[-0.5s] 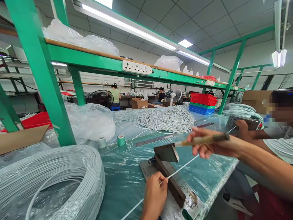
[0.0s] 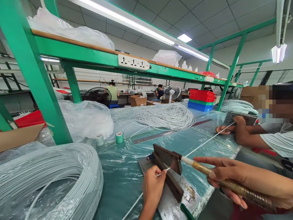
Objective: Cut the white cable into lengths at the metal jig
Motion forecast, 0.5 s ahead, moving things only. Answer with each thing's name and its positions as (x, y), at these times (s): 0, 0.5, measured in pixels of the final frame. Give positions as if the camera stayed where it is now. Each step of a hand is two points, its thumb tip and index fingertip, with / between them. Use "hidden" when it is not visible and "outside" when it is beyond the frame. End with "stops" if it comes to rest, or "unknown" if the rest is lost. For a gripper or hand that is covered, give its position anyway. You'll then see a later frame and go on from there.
cutter lever with wooden handle: (195, 164) (193, 171)
right hand: (209, 174)/(195, 159) (208, 194)/(200, 187)

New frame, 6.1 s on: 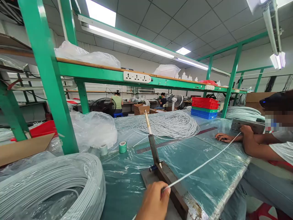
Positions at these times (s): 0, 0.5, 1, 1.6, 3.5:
white cable: (179, 180) (175, 179) (173, 180) (176, 177) hidden
cutter lever with wooden handle: (151, 135) (151, 135) (151, 134) (184, 146) (152, 131)
left hand: (167, 189)/(169, 188) (164, 184)/(163, 194) (160, 186)/(164, 193) (167, 180)/(162, 190) unknown

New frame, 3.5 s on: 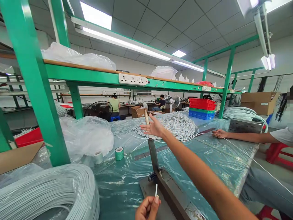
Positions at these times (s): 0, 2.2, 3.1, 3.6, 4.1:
white cable: hidden (179, 182) (179, 188) (179, 192) (177, 192)
right hand: (150, 113)/(144, 121) (219, 147)/(219, 149) unknown

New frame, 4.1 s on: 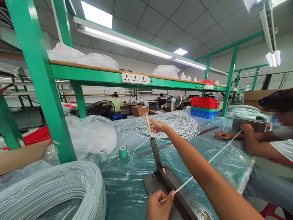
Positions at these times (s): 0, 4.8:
white cable: (181, 187) (180, 168)
right hand: (150, 118)/(148, 127) (225, 142)/(223, 143)

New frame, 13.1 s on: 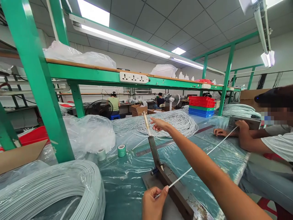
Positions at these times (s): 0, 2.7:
right hand: (150, 116)/(150, 123) (146, 112)/(144, 121)

